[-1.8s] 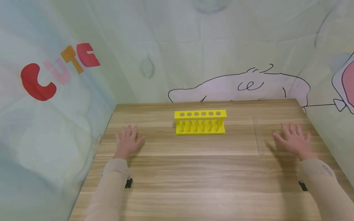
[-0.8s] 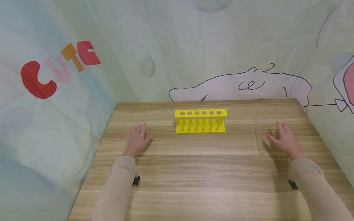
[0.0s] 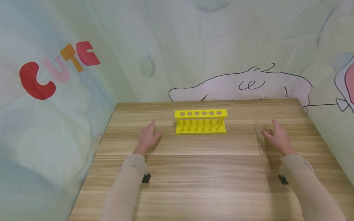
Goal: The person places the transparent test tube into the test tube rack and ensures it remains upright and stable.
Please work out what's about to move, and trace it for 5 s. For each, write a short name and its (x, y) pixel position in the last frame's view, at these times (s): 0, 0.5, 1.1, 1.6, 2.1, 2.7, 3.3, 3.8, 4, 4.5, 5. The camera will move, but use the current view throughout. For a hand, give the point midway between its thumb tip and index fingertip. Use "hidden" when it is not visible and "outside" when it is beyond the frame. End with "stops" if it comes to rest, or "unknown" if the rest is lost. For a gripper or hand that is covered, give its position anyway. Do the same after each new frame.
right hand: (259, 124) (259, 123) (257, 122) (255, 123) (252, 124) stops

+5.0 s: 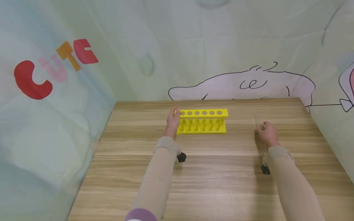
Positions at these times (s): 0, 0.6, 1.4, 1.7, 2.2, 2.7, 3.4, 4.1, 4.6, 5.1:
transparent test tube: (260, 134) (260, 134) (262, 135) (263, 133) (264, 130) (262, 127) (259, 123) (258, 121) (256, 120) (254, 118)
right hand: (252, 125) (253, 125) (255, 125) (256, 124) (255, 122) (254, 120) (251, 115) (249, 113) (247, 112) (245, 110)

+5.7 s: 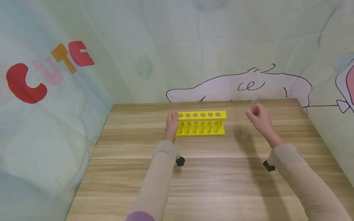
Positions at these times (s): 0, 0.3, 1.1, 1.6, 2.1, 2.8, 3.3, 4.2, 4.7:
transparent test tube: (251, 117) (249, 116) (248, 112) (246, 109) (245, 107) (243, 104) (239, 101) (234, 96) (230, 95)
right hand: (241, 111) (239, 110) (237, 107) (235, 106) (234, 104) (233, 99) (229, 96) (223, 92) (220, 91)

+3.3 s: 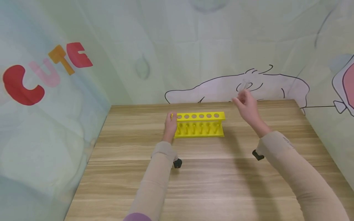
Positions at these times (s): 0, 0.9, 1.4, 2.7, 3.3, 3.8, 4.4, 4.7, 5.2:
transparent test tube: (238, 102) (233, 97) (228, 96) (223, 98) (222, 100) (221, 101) (220, 102) (220, 104) (219, 106)
right hand: (227, 97) (222, 93) (218, 92) (213, 94) (212, 95) (211, 96) (211, 97) stops

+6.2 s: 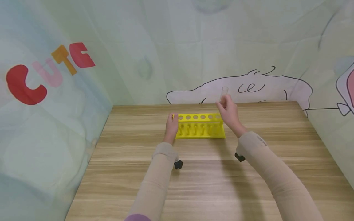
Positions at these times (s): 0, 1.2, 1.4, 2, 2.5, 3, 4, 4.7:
transparent test tube: (220, 108) (220, 110) (220, 110) (220, 112) (219, 112) (219, 113) stops
right hand: (211, 102) (211, 105) (211, 105) (211, 106) (210, 107) (210, 108) stops

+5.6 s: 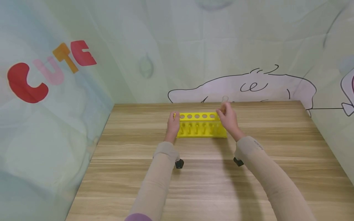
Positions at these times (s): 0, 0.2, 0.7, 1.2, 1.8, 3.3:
left hand: (172, 113) (172, 113) (172, 112) (172, 112) (172, 113) (164, 113)
right hand: (211, 109) (211, 109) (211, 108) (212, 109) (214, 110) (227, 115)

